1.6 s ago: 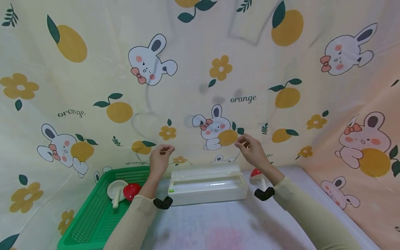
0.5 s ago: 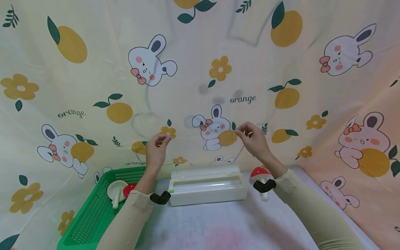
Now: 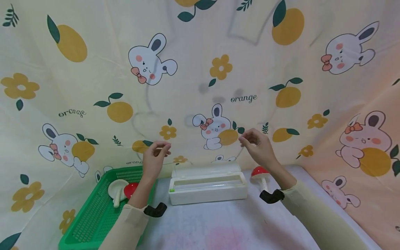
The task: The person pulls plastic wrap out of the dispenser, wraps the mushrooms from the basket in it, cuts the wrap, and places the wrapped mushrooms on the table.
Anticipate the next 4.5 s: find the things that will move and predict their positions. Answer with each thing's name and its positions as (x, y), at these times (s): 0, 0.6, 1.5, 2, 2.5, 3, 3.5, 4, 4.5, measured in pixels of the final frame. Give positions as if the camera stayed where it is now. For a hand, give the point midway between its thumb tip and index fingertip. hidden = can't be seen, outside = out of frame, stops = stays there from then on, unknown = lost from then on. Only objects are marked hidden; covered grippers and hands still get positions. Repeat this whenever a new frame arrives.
clear plastic wrap sheet: (206, 162) (208, 173) (211, 202) (213, 213) (213, 219) stops
left hand: (173, 145) (172, 165) (182, 218) (184, 241) unknown
right hand: (244, 138) (249, 158) (257, 209) (257, 232) (256, 242) stops

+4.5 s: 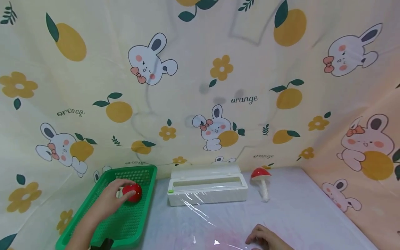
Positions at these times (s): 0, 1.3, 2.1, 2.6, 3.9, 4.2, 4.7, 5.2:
red-capped toy mushroom: (132, 192) (132, 193) (132, 194) (132, 186) (160, 178) (179, 190) (200, 204) (216, 214)
left hand: (140, 189) (136, 190) (134, 192) (133, 185) (160, 177) (180, 190) (202, 203) (219, 213)

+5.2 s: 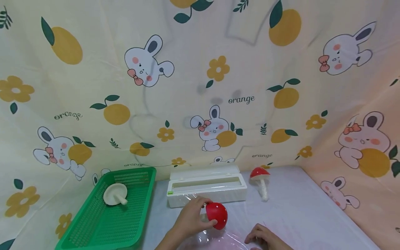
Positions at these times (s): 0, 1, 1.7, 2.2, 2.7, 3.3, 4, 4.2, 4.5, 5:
clear plastic wrap sheet: (211, 226) (211, 226) (211, 225) (210, 224) (211, 218) (210, 210) stops
left hand: (218, 214) (216, 217) (183, 245) (182, 239) (184, 222) (187, 207) (198, 209) (201, 211) (204, 215) (203, 215)
right hand: (251, 244) (250, 248) (250, 245) (251, 242) (251, 232) (245, 213) (234, 201) (232, 199) (229, 200) (229, 202)

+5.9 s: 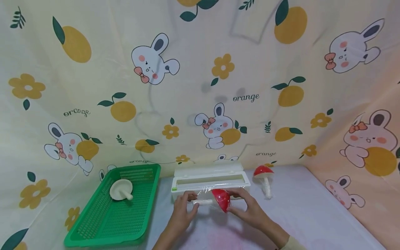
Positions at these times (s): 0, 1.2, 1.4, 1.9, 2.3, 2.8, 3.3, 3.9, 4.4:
clear plastic wrap sheet: (211, 197) (210, 192) (211, 192) (211, 187) (211, 180) (210, 174) (210, 169) (209, 164) (209, 161)
red-capped toy mushroom: (217, 200) (217, 192) (218, 191) (218, 184) (218, 177) (218, 169) (217, 162) (217, 155) (216, 150)
left hand: (201, 199) (204, 196) (205, 198) (205, 191) (205, 180) (203, 173) (203, 165) (202, 158) (201, 154)
right hand: (231, 199) (227, 191) (227, 191) (228, 184) (228, 178) (228, 170) (227, 162) (228, 155) (227, 151)

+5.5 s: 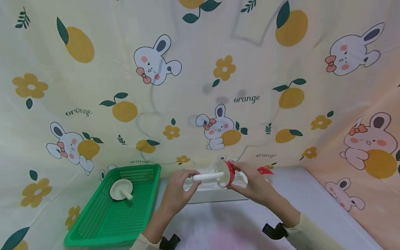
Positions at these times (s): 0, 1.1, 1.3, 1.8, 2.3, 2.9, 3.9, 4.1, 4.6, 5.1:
clear plastic wrap sheet: (211, 178) (211, 205) (211, 204) (212, 201) (212, 196) (212, 195) (211, 188) (210, 184) (210, 177) (209, 172)
red-capped toy mushroom: (221, 174) (222, 211) (221, 210) (221, 203) (221, 198) (221, 197) (221, 186) (220, 182) (219, 173) (218, 167)
left hand: (204, 178) (208, 217) (207, 215) (207, 208) (206, 200) (206, 196) (206, 189) (206, 188) (202, 177) (201, 171)
right hand: (232, 176) (232, 210) (231, 209) (230, 201) (230, 195) (234, 191) (226, 187) (226, 183) (224, 172) (223, 166)

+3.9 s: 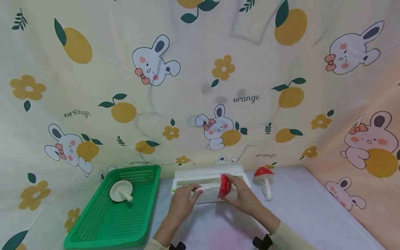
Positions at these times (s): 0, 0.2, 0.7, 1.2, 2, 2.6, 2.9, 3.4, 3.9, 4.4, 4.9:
clear plastic wrap sheet: (211, 188) (210, 185) (210, 177) (209, 173) (210, 175) (210, 196) (210, 203) (210, 205) (211, 206) (209, 210) (208, 210)
red-capped toy mushroom: (221, 187) (220, 183) (219, 173) (218, 167) (218, 170) (219, 197) (219, 204) (219, 208) stops
left hand: (206, 189) (206, 189) (202, 178) (201, 172) (200, 175) (203, 202) (204, 212) (205, 216) (204, 216) (187, 205) (177, 194)
right hand: (226, 187) (226, 183) (224, 173) (223, 167) (223, 171) (225, 196) (226, 204) (227, 209) (228, 208) (230, 202) (229, 185)

